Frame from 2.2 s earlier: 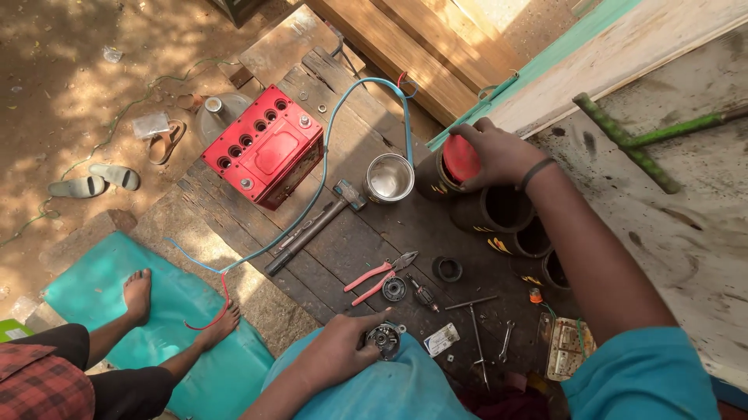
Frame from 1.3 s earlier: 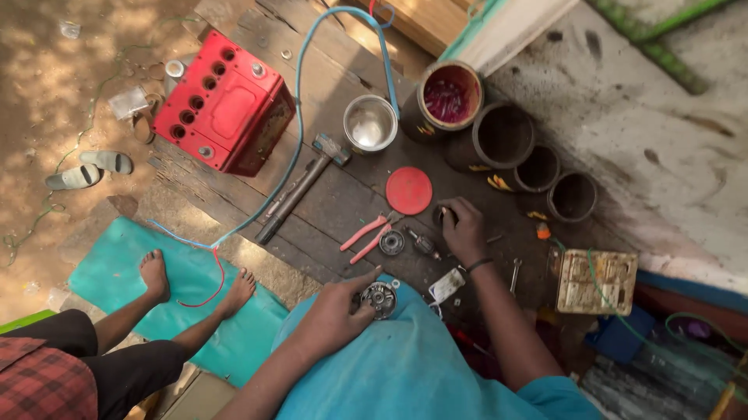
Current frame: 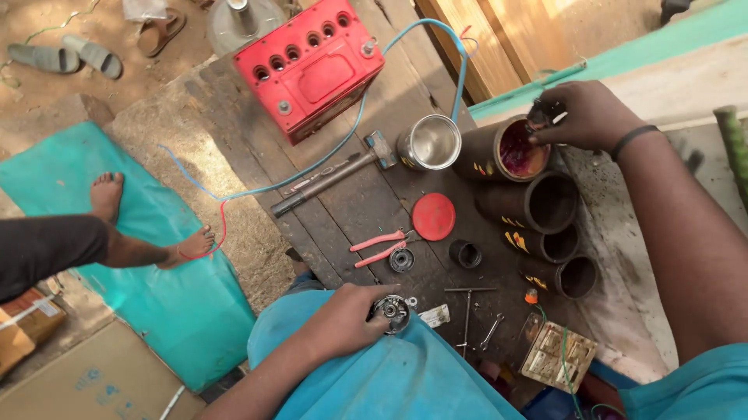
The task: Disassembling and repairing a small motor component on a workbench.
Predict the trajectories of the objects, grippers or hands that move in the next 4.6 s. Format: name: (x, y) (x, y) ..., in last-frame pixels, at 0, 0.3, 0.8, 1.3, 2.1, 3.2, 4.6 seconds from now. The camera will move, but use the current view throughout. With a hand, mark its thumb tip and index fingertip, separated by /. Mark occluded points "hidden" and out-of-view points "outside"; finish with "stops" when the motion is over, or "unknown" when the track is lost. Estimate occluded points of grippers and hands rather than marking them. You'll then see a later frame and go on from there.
small motor armature: (542, 114) (547, 114) (542, 107) (535, 100) (532, 122) (530, 125) (570, 202)
round metal motor end cap: (390, 314) (392, 314) (392, 320) (394, 322) (397, 309) (403, 280) (399, 287)
left hand: (383, 318)/(399, 286) (383, 319)/(398, 286) (382, 326)/(397, 293) (383, 329)/(398, 294) (387, 315)/(402, 285) (393, 286)/(408, 260) (390, 293)/(405, 264)
right hand: (536, 141)/(541, 111) (541, 140)/(543, 116) (536, 135)/(544, 110) (536, 130)/(535, 106) (525, 144)/(534, 124) (522, 137)/(537, 124) (587, 212)/(558, 197)

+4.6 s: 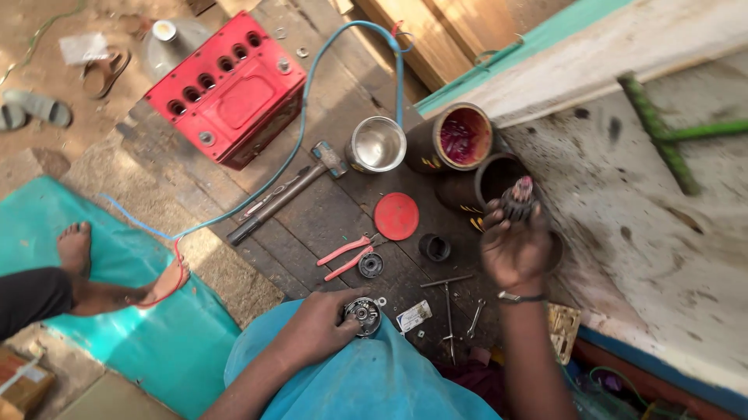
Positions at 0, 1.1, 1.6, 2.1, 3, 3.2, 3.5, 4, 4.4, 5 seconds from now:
small motor armature: (518, 201) (414, 277) (398, 287) stops
round metal motor end cap: (362, 316) outside outside outside outside outside outside outside outside outside
left hand: (353, 325)/(367, 290) outside/(337, 395) outside/(337, 401) outside outside outside outside outside outside outside
right hand: (536, 208)/(507, 196) (402, 285)/(422, 275) (390, 297)/(409, 280) outside outside outside outside outside outside outside

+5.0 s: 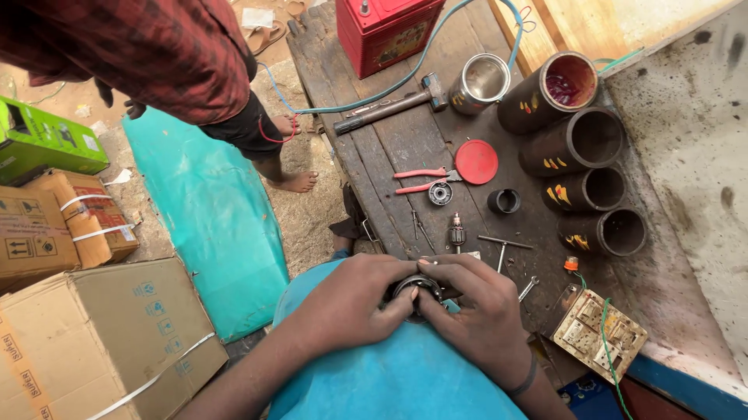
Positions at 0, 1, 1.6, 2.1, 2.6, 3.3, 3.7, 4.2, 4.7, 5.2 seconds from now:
round metal motor end cap: (417, 291) (414, 275) (374, 260) (368, 289) (351, 315) (388, 332) (392, 327) (398, 317) (395, 310) (385, 307)
left hand: (417, 301)/(419, 280) (413, 272)/(424, 255) (371, 250)/(381, 233) (362, 277)/(368, 256) (344, 303)/(352, 279) (384, 324)/(401, 295) (388, 319)/(407, 292) (398, 313)/(412, 286) (396, 313)/(410, 283) (387, 302)/(403, 275)
right hand: (419, 297)/(421, 267) (421, 272)/(427, 250) (420, 255)/(420, 229) (438, 264)/(442, 260) (416, 248)/(422, 244) (441, 411)/(439, 400) (451, 367)/(450, 351) (406, 333)/(406, 315) (403, 331)/(402, 313) (421, 322)/(410, 305)

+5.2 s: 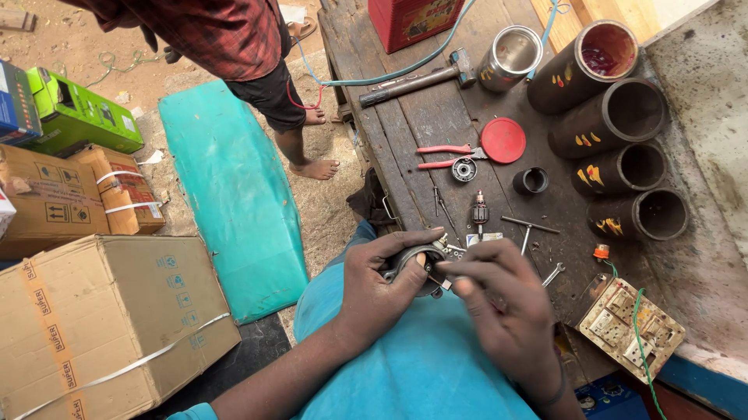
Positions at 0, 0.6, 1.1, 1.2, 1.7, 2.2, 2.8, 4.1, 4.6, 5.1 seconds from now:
round metal motor end cap: (418, 267) (422, 264) (426, 258) (424, 258) (423, 253) (423, 253) (419, 250) (434, 284) stops
left hand: (421, 262)/(439, 235) (423, 259)/(439, 230) (424, 259)/(440, 231) (424, 258)/(439, 228) (423, 252)/(436, 225) (427, 250)/(440, 228) (420, 244)/(432, 225) (440, 258)/(451, 249) (434, 259)/(447, 249) (435, 262)/(448, 250)
right hand: (459, 282)/(447, 263) (437, 292)/(439, 279) (430, 281)/(439, 267) (426, 279)/(433, 266) (432, 280)/(427, 262) (434, 282)/(428, 267) (441, 274)/(428, 252) (444, 287)/(437, 265) (434, 282)/(429, 262) (432, 284)/(429, 270)

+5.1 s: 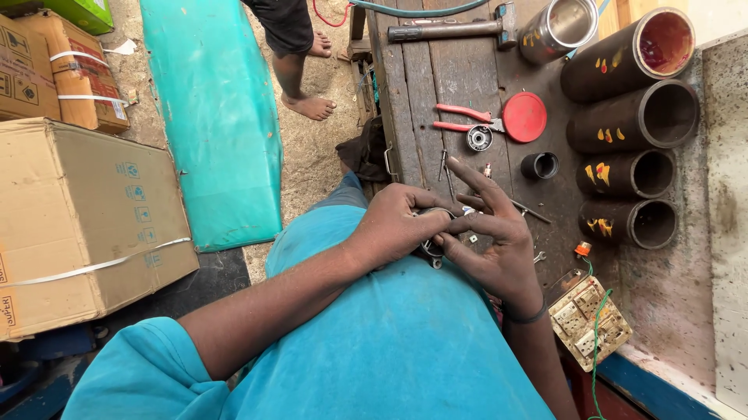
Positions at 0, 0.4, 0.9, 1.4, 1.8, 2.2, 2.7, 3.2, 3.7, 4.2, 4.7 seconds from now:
round metal motor end cap: (434, 239) (433, 240) (433, 239) (431, 242) (430, 242) (429, 239) (425, 213) (420, 206) (417, 200) (415, 188) (428, 191)
left hand: (444, 219)/(457, 211) (443, 220)/(455, 215) (445, 218)/(455, 215) (445, 218)/(449, 219) (442, 221)/(451, 219) (442, 220)/(454, 216) (425, 196)/(442, 191) (419, 187)/(440, 178) (414, 181)/(433, 170) (414, 171)/(431, 156) (422, 174)/(439, 157)
right hand: (437, 241)/(439, 226) (440, 244)/(440, 230) (436, 238)/(444, 237) (434, 239)/(441, 237) (433, 239)/(443, 240) (427, 261)/(436, 243) (410, 256)/(420, 214) (413, 237)/(419, 216) (403, 235)/(418, 203) (411, 210)/(415, 196) (428, 212)/(432, 193)

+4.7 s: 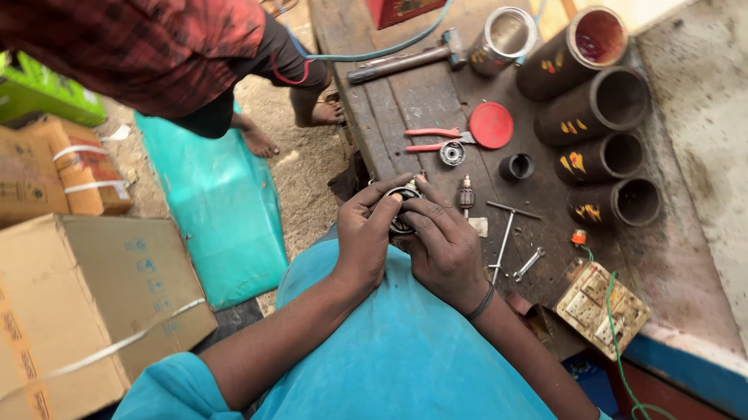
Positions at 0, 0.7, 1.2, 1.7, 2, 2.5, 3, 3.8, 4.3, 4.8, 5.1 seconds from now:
round metal motor end cap: (403, 211) (433, 362) (386, 407) outside outside outside (364, 414) outside outside (447, 417) (461, 376)
wooden tool drawer: hidden hidden (395, 190) (397, 189) (357, 198) (334, 208) (362, 191) stops
left hand: (396, 197)/(409, 179) (349, 174)/(344, 188) (379, 164)/(385, 177) (362, 169)/(377, 188) (297, 188)/(308, 207) (266, 205)/(274, 218) (282, 200)/(269, 201) (400, 225)/(401, 209) (392, 221)/(389, 212) (362, 240)/(361, 231) (375, 247)/(377, 236)
right hand: (406, 230)/(405, 213) (431, 384)/(438, 365) outside/(382, 415) outside outside outside outside/(365, 417) outside outside outside/(450, 406) (452, 385)/(464, 373)

